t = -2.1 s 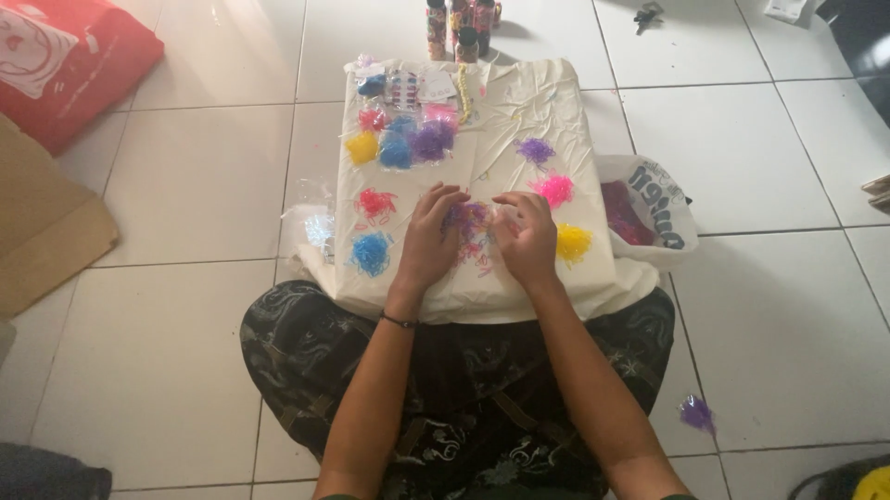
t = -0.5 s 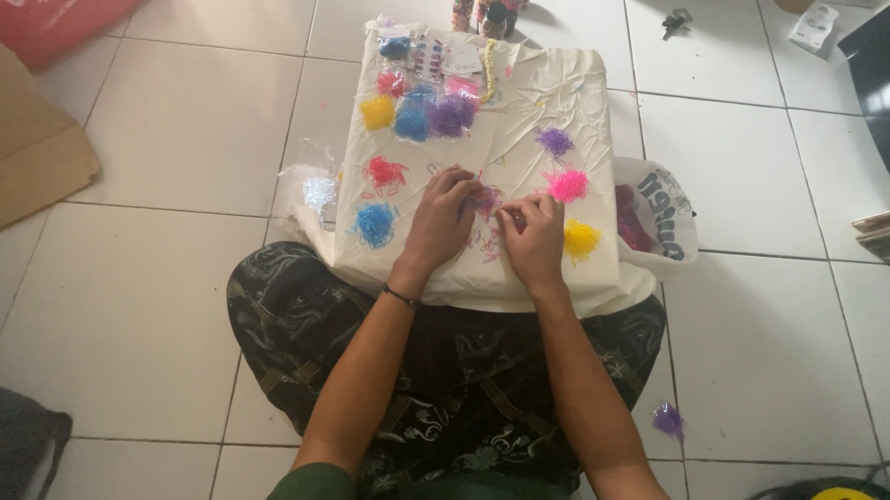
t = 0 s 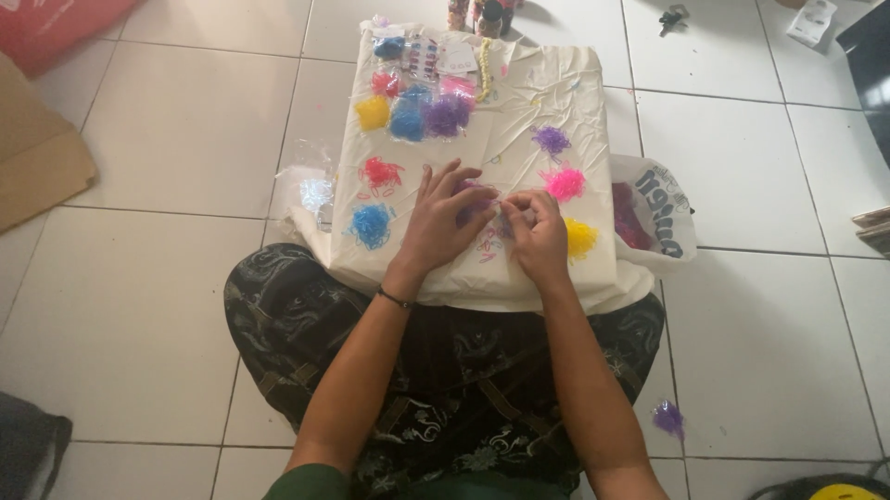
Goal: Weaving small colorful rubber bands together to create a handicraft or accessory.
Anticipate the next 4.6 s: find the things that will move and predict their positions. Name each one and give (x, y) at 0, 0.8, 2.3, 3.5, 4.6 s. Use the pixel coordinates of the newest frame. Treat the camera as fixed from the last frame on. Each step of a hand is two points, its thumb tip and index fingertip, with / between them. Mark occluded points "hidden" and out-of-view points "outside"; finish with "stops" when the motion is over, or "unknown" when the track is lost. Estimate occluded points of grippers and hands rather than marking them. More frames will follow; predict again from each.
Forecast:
left hand: (492, 214)/(495, 198) (487, 202)/(485, 199) (477, 192)/(472, 179) (484, 201)/(473, 174) (455, 193)/(476, 174)
right hand: (503, 203)/(503, 204) (503, 207)/(501, 205) (591, 226)/(597, 227) (470, 224)/(487, 179) (491, 216)/(485, 186)

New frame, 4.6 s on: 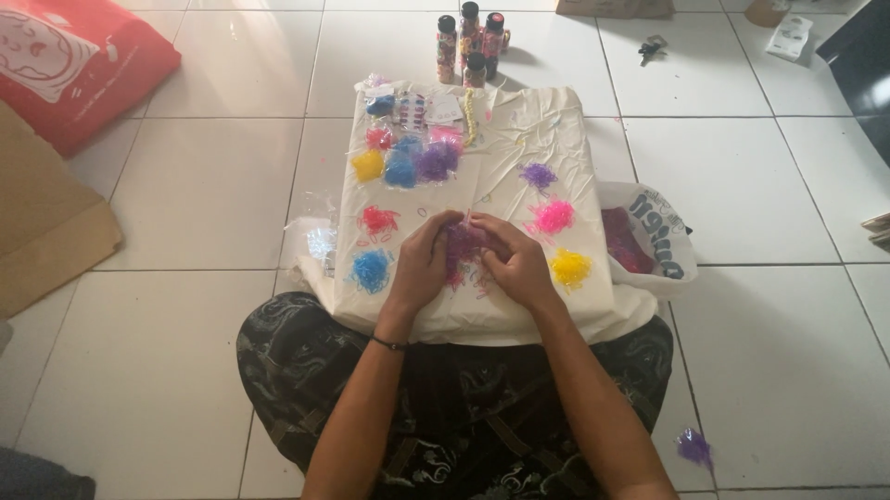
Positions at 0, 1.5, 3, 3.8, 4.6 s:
left hand: (440, 234)/(460, 214) (449, 244)/(459, 220) (458, 265)/(472, 218) (452, 242)/(467, 206) (453, 231)/(465, 206)
right hand: (479, 252)/(470, 224) (480, 257)/(473, 228) (473, 269)/(473, 241) (477, 259)/(476, 247) (496, 213)/(496, 210)

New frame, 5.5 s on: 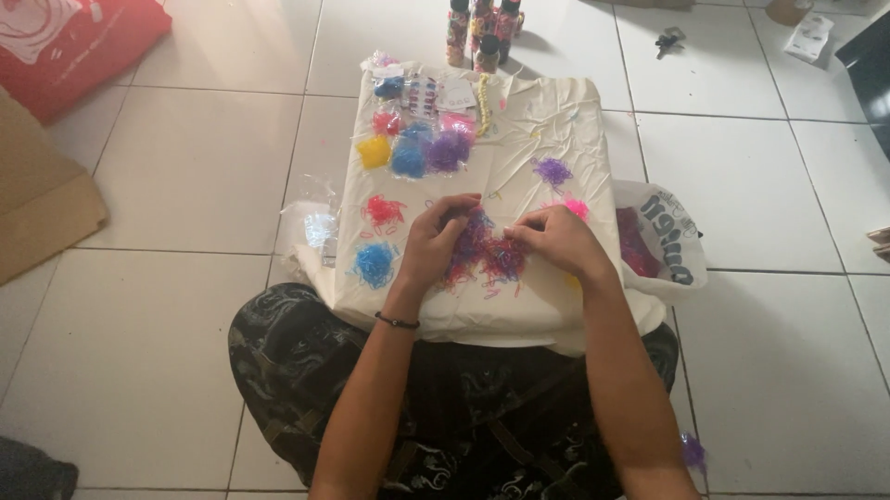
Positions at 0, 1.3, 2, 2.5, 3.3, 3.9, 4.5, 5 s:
right hand: (511, 236)/(509, 241) (547, 193)/(544, 191) (547, 242)/(537, 232) (530, 253)/(530, 247) (540, 207)/(542, 202) (572, 171)/(576, 159) (598, 247)/(596, 237) (581, 161)/(565, 161)

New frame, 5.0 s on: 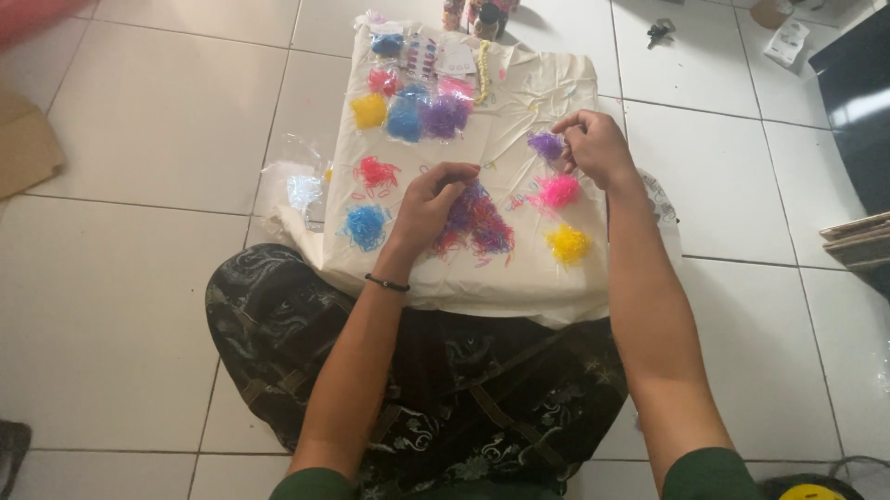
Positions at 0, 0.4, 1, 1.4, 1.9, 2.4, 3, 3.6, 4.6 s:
right hand: (572, 135)/(557, 133) (567, 148)/(563, 133) (567, 148)/(567, 142) (563, 148)/(565, 149) (559, 151)/(559, 149) (573, 183)/(578, 180) (549, 192)/(529, 181) (537, 203)/(514, 188) (514, 214)/(500, 203)

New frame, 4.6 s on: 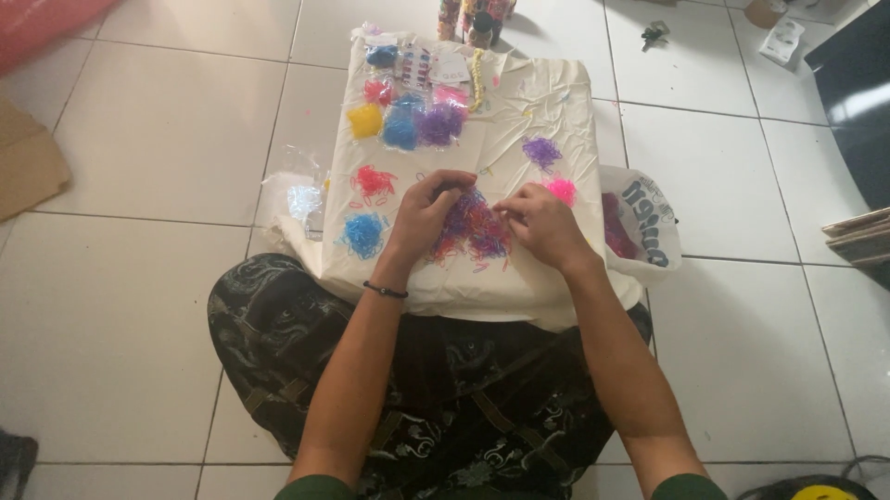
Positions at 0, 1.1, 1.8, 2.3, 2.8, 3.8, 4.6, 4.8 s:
left hand: (454, 196)/(473, 179) (453, 196)/(472, 179) (472, 196)/(478, 179) (472, 194)/(471, 182) (463, 191)/(464, 183) (405, 169)/(387, 157) (435, 179)/(437, 187) (421, 168)/(422, 176)
right hand: (510, 219)/(496, 209) (510, 222)/(504, 217) (496, 206)/(497, 204) (478, 189)/(474, 191) (485, 192)/(472, 187) (495, 189)/(486, 179) (505, 187)/(495, 186) (506, 187)/(497, 186)

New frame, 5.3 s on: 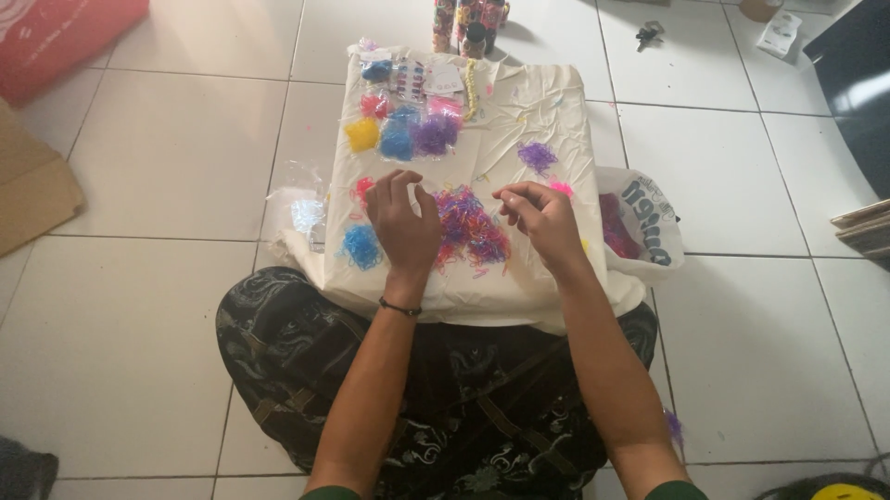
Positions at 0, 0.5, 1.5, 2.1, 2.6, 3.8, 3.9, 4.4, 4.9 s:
left hand: (418, 188)/(422, 179) (419, 190)/(425, 185) (419, 185)/(428, 168) (398, 187)/(403, 165) (397, 197)/(417, 184) (391, 187)/(404, 206) (417, 216)/(411, 214) (431, 256)/(427, 246) (437, 258)/(431, 260)
right hand: (506, 195)/(497, 196) (506, 202)/(499, 202) (506, 207)/(497, 208) (453, 228)/(456, 199) (414, 191)/(422, 187) (490, 214)/(485, 191) (486, 220)/(486, 190) (489, 214)/(496, 182) (481, 220)/(487, 192)

